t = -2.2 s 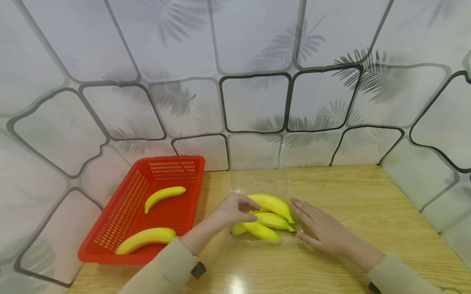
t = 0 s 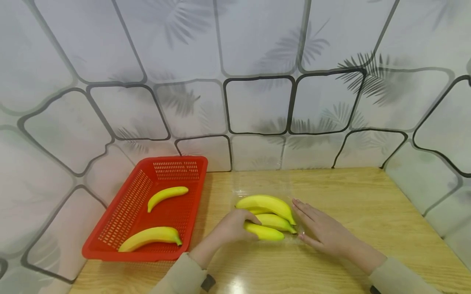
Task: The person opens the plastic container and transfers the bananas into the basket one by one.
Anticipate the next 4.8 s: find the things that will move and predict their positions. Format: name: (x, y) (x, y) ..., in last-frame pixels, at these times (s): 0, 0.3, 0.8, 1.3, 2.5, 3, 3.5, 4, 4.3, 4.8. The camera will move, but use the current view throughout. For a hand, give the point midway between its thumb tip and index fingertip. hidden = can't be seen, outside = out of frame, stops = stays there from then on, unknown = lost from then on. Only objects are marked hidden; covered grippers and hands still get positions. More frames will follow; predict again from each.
small yellow banana: (261, 233) (261, 232) (260, 231) (260, 227) (257, 213) (250, 202) (240, 195) (227, 191) (216, 189) (200, 184)
left hand: (258, 232) (259, 231) (259, 231) (260, 227) (257, 213) (250, 203) (240, 196) (227, 192) (217, 189) (203, 183)

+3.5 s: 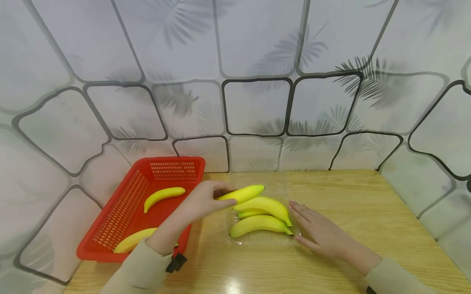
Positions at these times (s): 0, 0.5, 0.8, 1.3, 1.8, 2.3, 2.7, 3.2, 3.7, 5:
small yellow banana: (238, 196) (224, 192) (213, 190) (201, 184) (189, 182) (175, 185) (170, 184) (171, 188) (172, 191) (174, 218)
left hand: (237, 197) (224, 193) (214, 190) (201, 184) (185, 180) (171, 181) (167, 182) (164, 184) (167, 186) (169, 197)

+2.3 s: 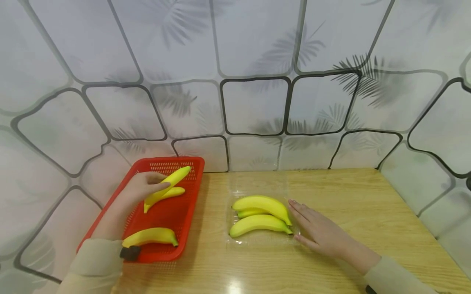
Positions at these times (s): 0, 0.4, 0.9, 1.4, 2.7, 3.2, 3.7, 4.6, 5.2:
small yellow banana: (168, 183) (164, 182) (165, 186) (167, 189) (169, 216) stops
left hand: (170, 181) (166, 182) (164, 184) (166, 186) (169, 197) (165, 191) (165, 185) (188, 183) (204, 181)

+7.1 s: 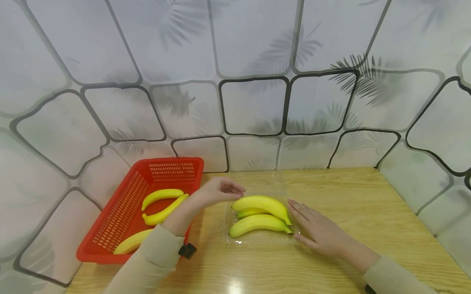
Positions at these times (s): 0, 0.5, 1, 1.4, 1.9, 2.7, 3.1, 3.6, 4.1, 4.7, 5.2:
left hand: (242, 195) (249, 196) (256, 195) (261, 194) (260, 196) (259, 201) (258, 203) stops

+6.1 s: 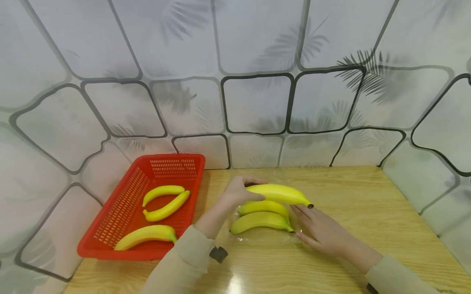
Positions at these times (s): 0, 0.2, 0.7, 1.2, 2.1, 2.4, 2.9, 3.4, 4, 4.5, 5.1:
large yellow banana: (275, 192) (272, 189) (259, 183) (243, 181) (224, 170) (214, 169) (197, 167) (181, 167) (169, 171) (166, 175) (167, 183)
left hand: (266, 190) (263, 187) (251, 181) (236, 179) (219, 170) (212, 169) (195, 169) (179, 167) (163, 171) (158, 176) (160, 180)

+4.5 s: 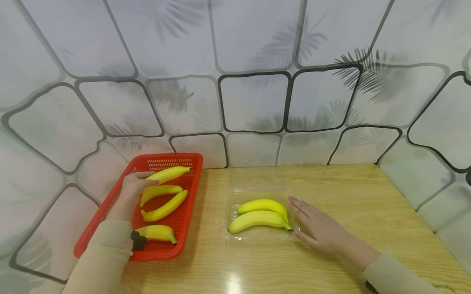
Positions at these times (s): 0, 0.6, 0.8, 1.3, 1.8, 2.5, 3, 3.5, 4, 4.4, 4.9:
large yellow banana: (163, 176) (164, 184) (169, 183) stops
left hand: (156, 176) (158, 180) (158, 178) (157, 172) (163, 164) (188, 164) (203, 168) (215, 170) (228, 172) (236, 177) (245, 184)

